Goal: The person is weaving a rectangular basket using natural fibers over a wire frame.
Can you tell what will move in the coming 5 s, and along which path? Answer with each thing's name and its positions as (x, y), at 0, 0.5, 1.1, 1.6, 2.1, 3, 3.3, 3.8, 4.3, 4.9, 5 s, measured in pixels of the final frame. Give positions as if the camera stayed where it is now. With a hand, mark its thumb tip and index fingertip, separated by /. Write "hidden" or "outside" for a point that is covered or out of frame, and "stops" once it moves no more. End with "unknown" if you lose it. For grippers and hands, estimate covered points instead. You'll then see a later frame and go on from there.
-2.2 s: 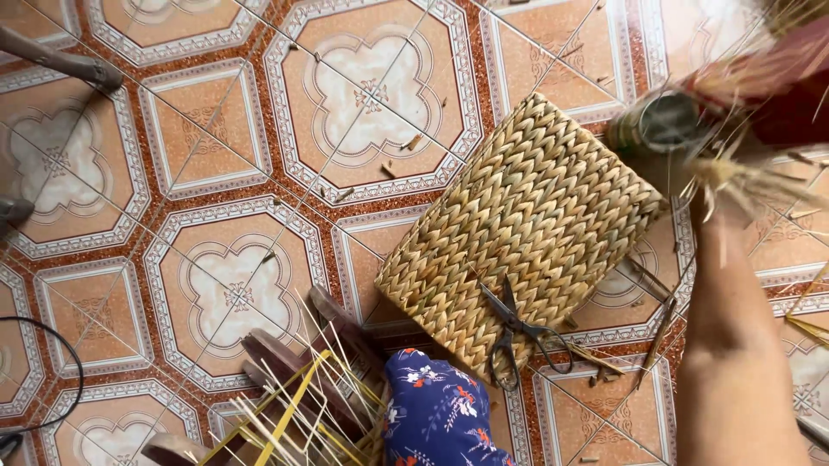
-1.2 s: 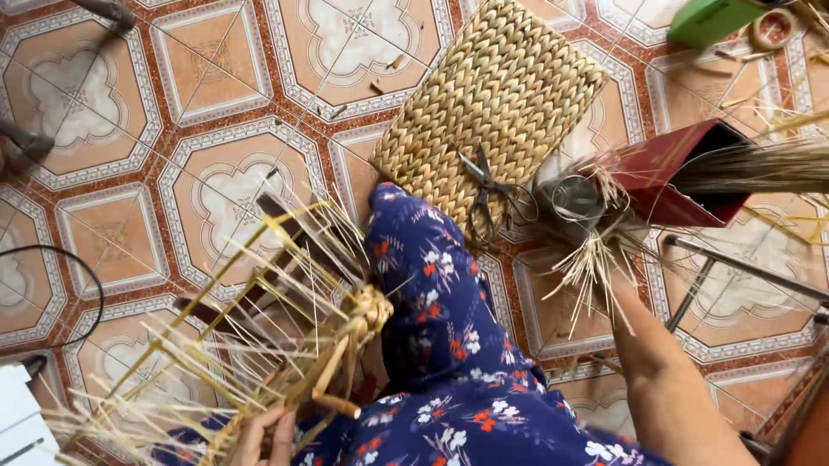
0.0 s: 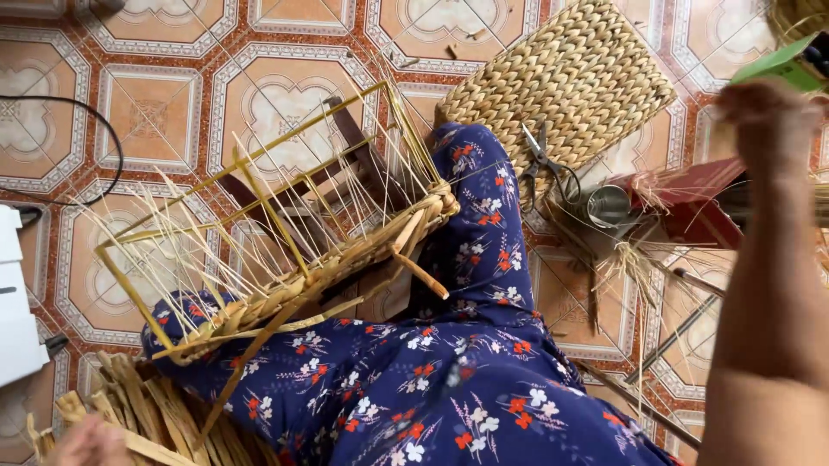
thin pale stick: hidden hidden (466, 281) hidden hidden hidden (748, 105) (582, 188) (425, 267) (443, 270) (438, 264)
left hand: (116, 424)/(99, 417) (508, 423)/(475, 295) (440, 348)/(471, 349) (322, 361)/(353, 344) (304, 320)/(316, 304) (295, 323)/(304, 308) (366, 316)/(376, 292) (462, 321)/(492, 313) (425, 308)/(453, 327) (438, 363)/(466, 369) (437, 359)/(464, 361)
right hand: (734, 94)/(724, 97) (577, 85)/(530, 89) (503, 235)/(496, 236) (729, 150)/(716, 154) unknown

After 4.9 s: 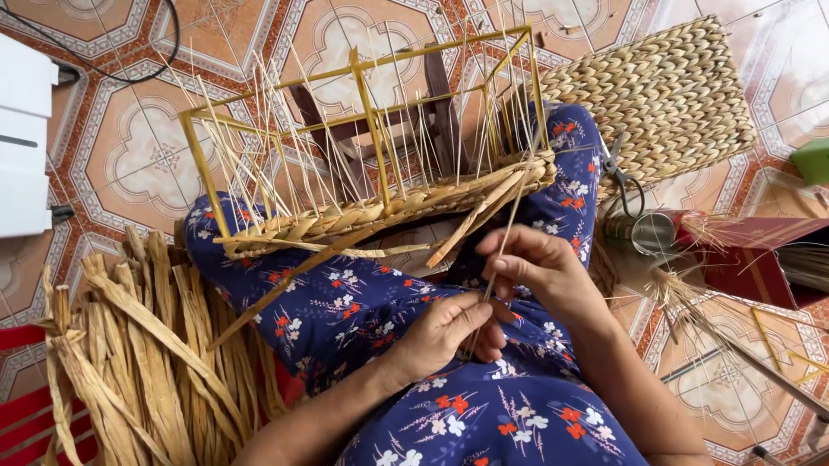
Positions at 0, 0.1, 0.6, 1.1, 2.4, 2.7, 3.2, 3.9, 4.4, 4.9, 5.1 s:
partly woven wire basket frame: (373, 145) (373, 145) (373, 145) (373, 145) (359, 158) (356, 158) (362, 153) (356, 151) (365, 144) stops
thin pale stick: (513, 217) (511, 210) (509, 200) (490, 204) hidden hidden hidden (504, 223) stops
left hand: (484, 303)/(507, 318) (484, 299)/(507, 310) (465, 274)/(470, 277) (457, 270)/(468, 260) (499, 232)/(478, 224) (491, 236)/(472, 208) (517, 240)/(508, 234) (467, 200)/(471, 173) (436, 199)/(433, 176) (461, 180)/(451, 176) (466, 180)/(459, 187)
right hand: (499, 258)/(489, 253) (500, 249)/(497, 240) (488, 239)/(493, 241) (470, 237)/(474, 238) (680, 146)/(668, 153) (703, 136)/(681, 133) (627, 106)/(604, 98) (617, 90)/(606, 92) (475, 185)/(475, 166) (487, 169)/(487, 158) (493, 166)/(493, 158)

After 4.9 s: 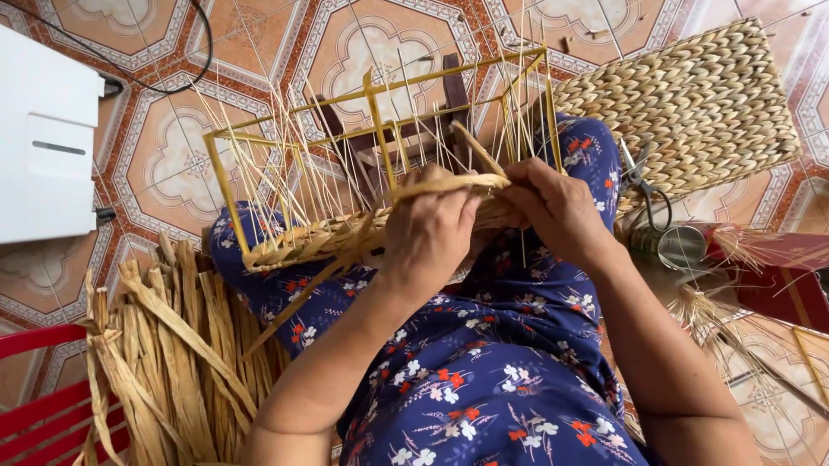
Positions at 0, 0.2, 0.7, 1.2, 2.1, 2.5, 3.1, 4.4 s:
left hand: (481, 201)/(472, 197) (486, 199)/(480, 205) (475, 181)/(487, 132) (457, 204)/(448, 194) (452, 216)/(445, 217) (445, 166)/(441, 170) (455, 167)/(468, 169) (421, 230)/(403, 219)
right hand: (508, 190)/(509, 178) (514, 186)/(514, 178) (501, 186)/(499, 177) (501, 185)/(506, 178) (479, 197)/(480, 185) (485, 192)/(484, 184) (489, 181)/(483, 177) (444, 211)/(447, 198)

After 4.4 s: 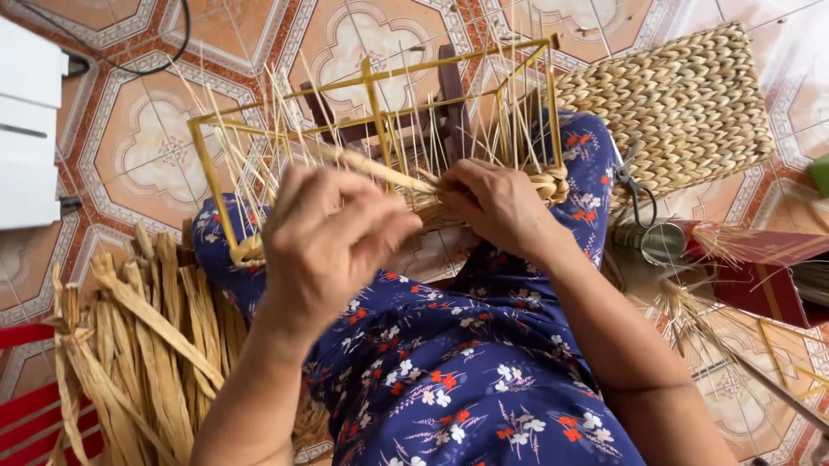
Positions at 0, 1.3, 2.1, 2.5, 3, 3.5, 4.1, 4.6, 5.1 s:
partly woven wire basket frame: (382, 153) (386, 157) (387, 147) (392, 143) (390, 154) (391, 141) (387, 141) (388, 140) (390, 134)
black-handled scissors: (627, 181) (627, 181) (620, 171) (657, 186) hidden hidden hidden hidden hidden
red box of thin sticks: (764, 272) (764, 272) (764, 272) (764, 272) (764, 272) (764, 272) (764, 272) (813, 228) (771, 225)
open tin can: (658, 243) (658, 243) (658, 243) (658, 243) (658, 243) (658, 243) (658, 243) (688, 221) (682, 214)
left hand: (426, 218)/(406, 206) (420, 213)/(411, 209) (415, 208)/(408, 203) (421, 205)/(413, 200) (418, 202)/(412, 198) (415, 200)/(410, 196) (408, 199)/(402, 195) (400, 199)/(396, 193) (407, 196)/(403, 191)
right hand: (445, 200)/(447, 187) (558, 146)/(553, 126) (605, 167)/(639, 173) (679, 163)/(690, 169) unknown

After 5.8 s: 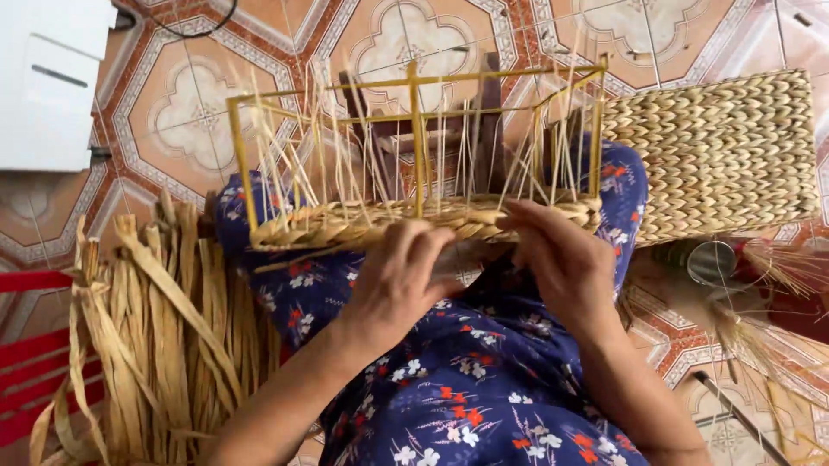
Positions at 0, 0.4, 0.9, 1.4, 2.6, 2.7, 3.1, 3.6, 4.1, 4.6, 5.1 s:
partly woven wire basket frame: (417, 162) (398, 171) (404, 171) (398, 172) (412, 170) (413, 167) (406, 171) (386, 180) (393, 175) (387, 177) (402, 173)
long dried fiber strand: (181, 298) (181, 298) (181, 298) (181, 298) (181, 298) (181, 298) (181, 298) (157, 322) (90, 302) (258, 299) (268, 300)
left hand: (450, 270)/(440, 237) (370, 237)/(375, 228) (429, 188)/(441, 184) (415, 248)/(374, 189) (403, 165)/(410, 131) (410, 165)/(412, 134) (328, 228)/(342, 230) (112, 264)/(100, 271) outside (355, 278)/(360, 259) (393, 230)/(388, 222)
right hand: (529, 231)/(515, 204) (433, 240)/(429, 209) (451, 209)/(450, 200) (433, 217)/(424, 205) (420, 197)/(422, 182) (417, 196)/(414, 189) (425, 194)/(415, 168) (431, 208)/(416, 198) (438, 211)/(426, 202) (396, 268)/(387, 250) (418, 220)/(415, 200)

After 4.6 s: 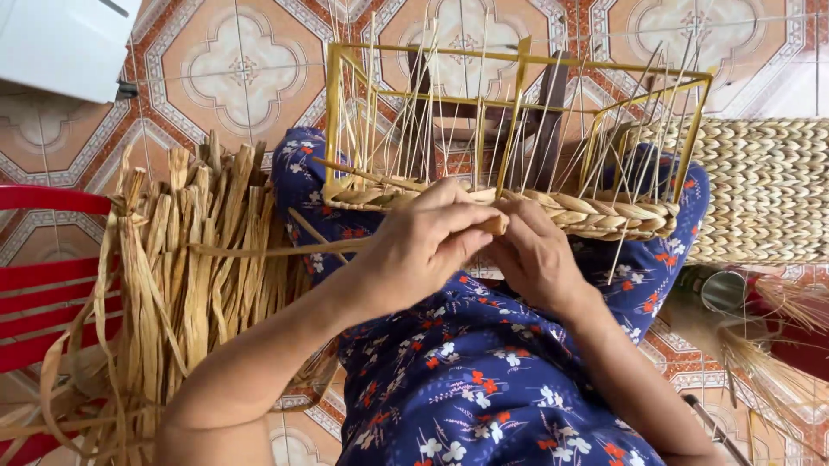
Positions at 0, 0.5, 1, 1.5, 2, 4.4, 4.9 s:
partly woven wire basket frame: (508, 142) (518, 143) (512, 142) (519, 138) (510, 131) (549, 109) (543, 114)
long dried fiber strand: (339, 246) (357, 243) (344, 242) (375, 208) (411, 198) (457, 154) (362, 179)
left hand: (487, 232)/(494, 214) (497, 198)/(493, 189) (488, 179)/(486, 182) (515, 211)/(502, 159) (481, 198)/(493, 176) (485, 179)/(509, 152) (476, 201)/(463, 187)
right hand: (493, 237)/(492, 216) (521, 193)/(522, 173) (517, 187)/(520, 169) (524, 185)/(525, 167) outside/(810, 253) outside (528, 176)/(516, 137)

